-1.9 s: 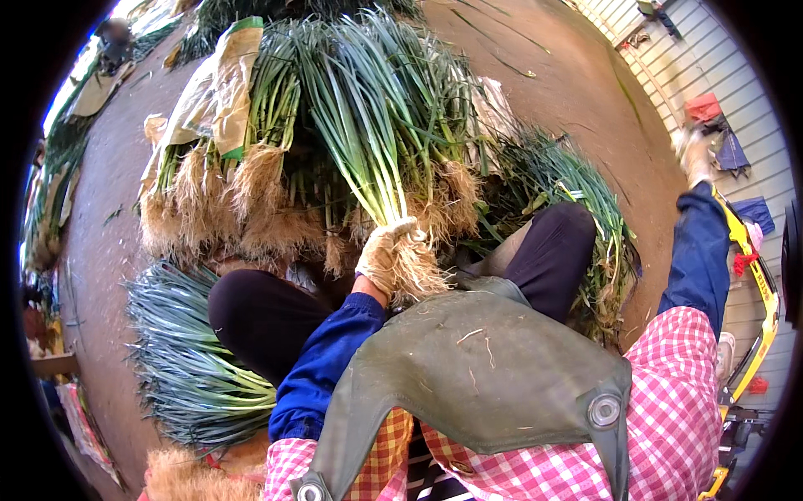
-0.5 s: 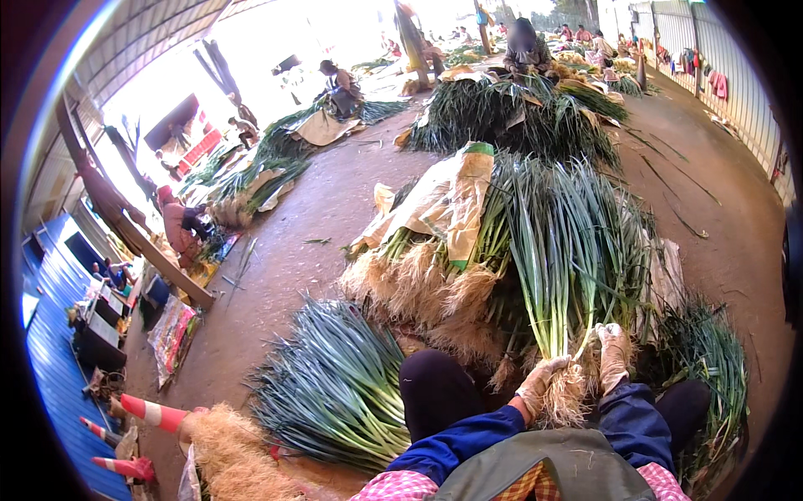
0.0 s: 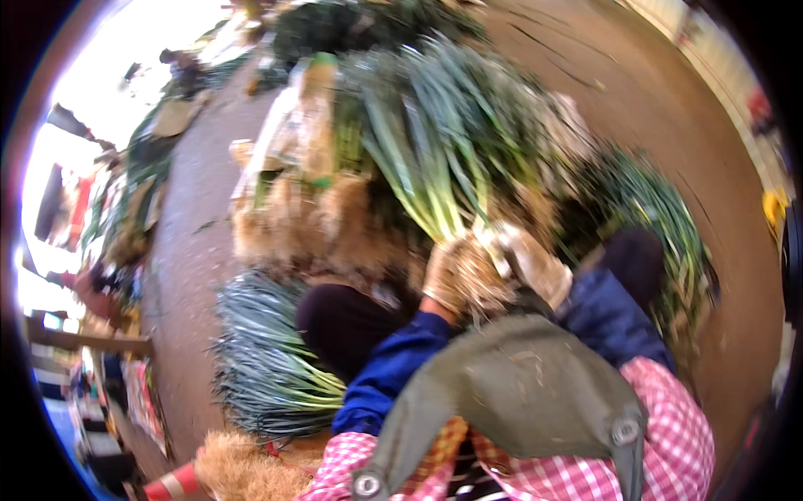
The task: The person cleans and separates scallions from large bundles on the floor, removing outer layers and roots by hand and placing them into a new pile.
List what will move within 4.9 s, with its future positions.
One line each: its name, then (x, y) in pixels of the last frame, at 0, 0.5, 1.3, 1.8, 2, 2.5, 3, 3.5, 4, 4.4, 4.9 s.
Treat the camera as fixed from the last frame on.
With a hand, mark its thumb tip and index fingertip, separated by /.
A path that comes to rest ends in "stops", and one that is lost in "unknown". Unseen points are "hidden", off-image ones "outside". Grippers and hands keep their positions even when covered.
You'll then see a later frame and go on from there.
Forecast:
bunch of scallions: (429, 175) (437, 186) (437, 180) (412, 176) (411, 160) (431, 174) (429, 184) (430, 181) (433, 159) (425, 166) (421, 171)
long green scallion leaf: hidden (471, 199) (423, 200) hidden hidden hidden hidden hidden hidden hidden hidden
single scallion: hidden hidden hidden (461, 160) (515, 124) (487, 147) (463, 172) hidden hidden hidden hidden
left hand: (460, 238)/(475, 236) (467, 239)/(477, 237) (467, 243)/(476, 244) (454, 235)/(461, 225) (457, 224)/(469, 212) (463, 236)/(474, 227) (471, 235)/(476, 232) (458, 232)/(476, 226) (491, 227)/(500, 223) (482, 228)/(490, 224) (467, 240)/(478, 238)
right hand: (501, 235)/(486, 233) (476, 250)/(480, 244) (472, 229)/(469, 224) (480, 191)/(474, 196) (527, 172)/(520, 181) (499, 179)/(492, 195) (478, 190)/(475, 193) (480, 205)/(469, 212) (484, 190)/(483, 188) (492, 202)/(494, 207) (477, 235)/(474, 245)

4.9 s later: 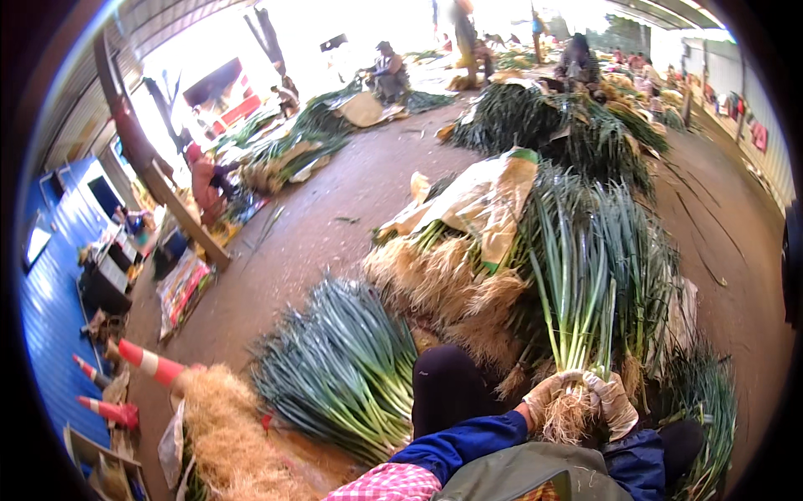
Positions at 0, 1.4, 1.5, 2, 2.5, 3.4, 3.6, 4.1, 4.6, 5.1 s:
bunch of scallions: (577, 307) (573, 319) (577, 320) (574, 318) (578, 320) (582, 309) (584, 308) (586, 317) (581, 323) (584, 324)
right hand: (589, 377)/(581, 383) (574, 390)/(572, 378) (583, 389)/(586, 367) (597, 403)/(593, 404) (667, 359)/(666, 360) (593, 340)/(595, 345) (598, 337)/(600, 342) (612, 362)/(603, 364) (653, 342)/(642, 347) (594, 349)/(583, 360)

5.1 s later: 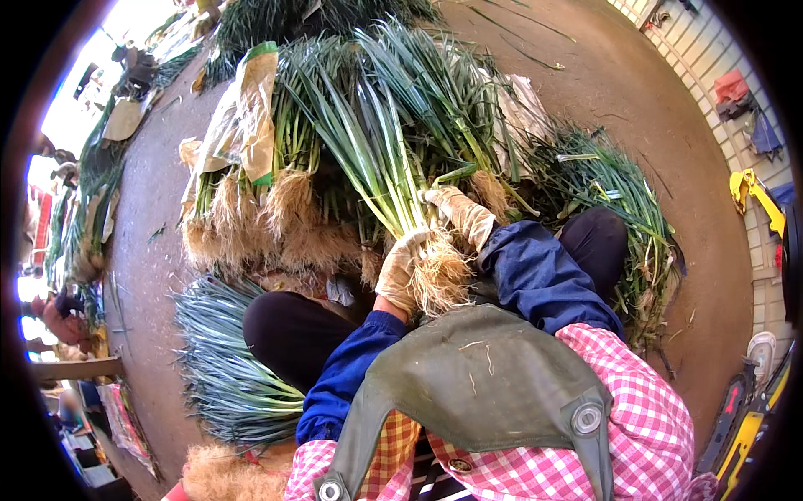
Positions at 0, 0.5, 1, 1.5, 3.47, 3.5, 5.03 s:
bunch of scallions: (383, 175) (384, 178) (352, 185) (372, 187) (368, 176) (365, 169) (419, 163)
left hand: (421, 234)/(430, 227) (424, 236)/(431, 228) (388, 240)/(401, 231) (409, 238)/(423, 231) (405, 245)/(427, 237) (408, 242)/(431, 233) (386, 291)/(374, 281)
right hand: (419, 189)/(416, 205) (427, 201)/(431, 203) (423, 190)/(423, 201) (409, 179)/(412, 185) (453, 188)/(448, 203) (458, 189)/(451, 202) (398, 177)/(386, 184)

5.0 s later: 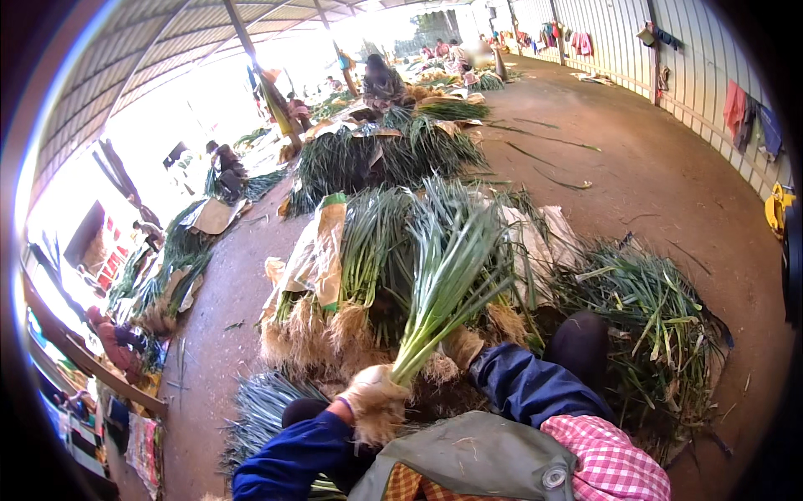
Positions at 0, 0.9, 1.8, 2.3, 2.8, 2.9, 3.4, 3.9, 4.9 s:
bunch of scallions: (439, 301) (314, 217) (366, 102) (370, 93) (427, 117) (415, 120) (371, 136) (394, 156) (365, 152)
left hand: (408, 392)/(402, 385) (138, 187)/(131, 184) (212, 83)/(218, 73) (202, 67)/(207, 61) (264, 87)/(267, 74) (259, 87)/(260, 77) (223, 84)/(223, 80) (253, 65)/(251, 58) (250, 119)/(255, 106)
right hand: (432, 311)/(423, 317) (597, 243)/(593, 245) (594, 294)/(590, 298) (548, 256)/(548, 249) (377, 153)/(378, 121) (423, 184)/(427, 172) (584, 257)/(588, 261) (533, 163)/(529, 151) (403, 182)/(414, 173)

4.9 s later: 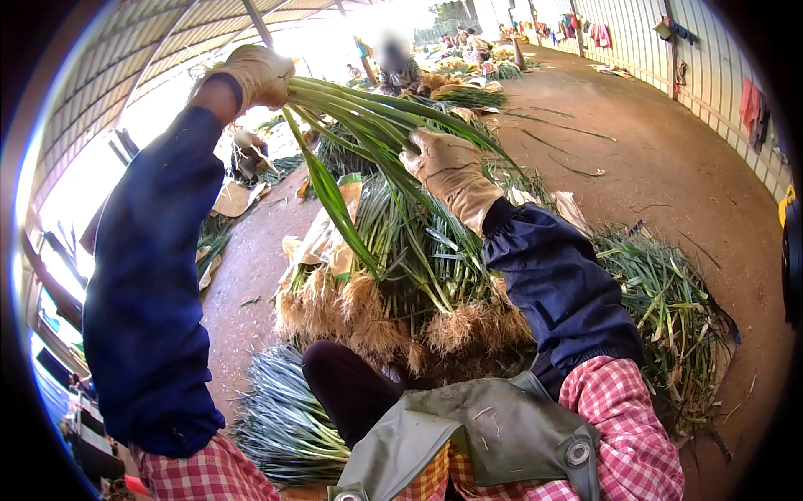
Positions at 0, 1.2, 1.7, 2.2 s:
bunch of scallions: (370, 125) (358, 168) (364, 215) (370, 237)
left hand: (270, 98)/(274, 86) (250, 75)/(276, 48) (288, 91)/(315, 67) (298, 110)/(330, 96)
right hand: (404, 152)/(415, 144) (549, 210)/(551, 207) (407, 118)/(389, 122) (501, 184)/(496, 171)

